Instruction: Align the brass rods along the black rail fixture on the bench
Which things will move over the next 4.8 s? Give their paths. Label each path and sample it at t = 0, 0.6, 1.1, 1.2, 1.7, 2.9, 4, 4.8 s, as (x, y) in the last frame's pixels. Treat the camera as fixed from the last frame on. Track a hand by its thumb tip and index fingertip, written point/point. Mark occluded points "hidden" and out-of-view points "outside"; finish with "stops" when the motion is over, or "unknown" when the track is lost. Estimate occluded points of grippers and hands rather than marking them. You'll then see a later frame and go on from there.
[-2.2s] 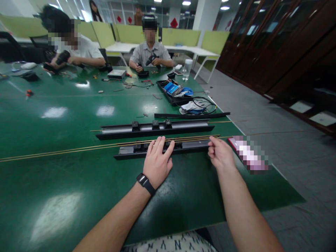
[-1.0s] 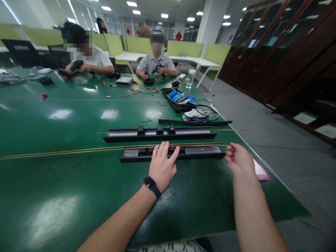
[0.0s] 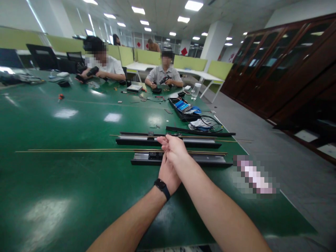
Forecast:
thin brass rod: (181, 140) (171, 140) (171, 141) (171, 141) (170, 143) (171, 142) (175, 143) (182, 145)
left hand: (184, 164)/(186, 152) (183, 170)/(186, 154) (183, 171)/(186, 154) (183, 172)/(186, 154) (183, 172)/(186, 154) (182, 172)/(186, 154) (182, 167)/(185, 153) (183, 171)/(187, 154)
right hand: (167, 136)/(165, 135) (147, 140)/(145, 137) (149, 142)/(147, 138) (149, 142)/(147, 139) (148, 144)/(146, 141) (150, 141)/(149, 140) (153, 137)/(152, 138) (220, 140)/(217, 142)

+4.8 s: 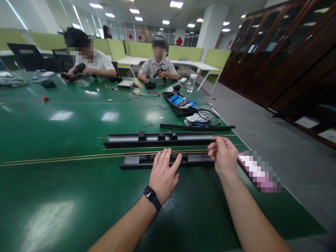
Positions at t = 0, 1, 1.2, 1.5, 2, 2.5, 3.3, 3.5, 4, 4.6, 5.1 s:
right hand: (217, 137)/(214, 139) (198, 144)/(194, 147) (203, 144)/(200, 143) (205, 150)/(201, 154) (196, 149)/(193, 156) (203, 150)/(205, 155) (196, 150)/(198, 154) (195, 150)/(195, 154) (196, 149)/(195, 154) (194, 151)/(193, 154) (192, 150)/(187, 154)

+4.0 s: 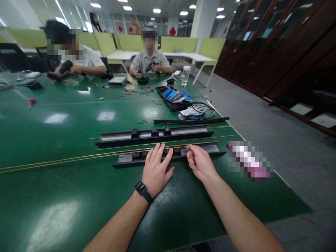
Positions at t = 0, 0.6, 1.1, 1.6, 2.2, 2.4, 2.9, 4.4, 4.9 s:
right hand: (188, 143)/(188, 147) (186, 145)/(186, 148) (184, 144)/(181, 148) (182, 144)/(180, 151) (181, 145)/(183, 150) (181, 145)/(183, 150) (186, 143)/(188, 150) (187, 143)/(186, 148) (185, 143)/(184, 148)

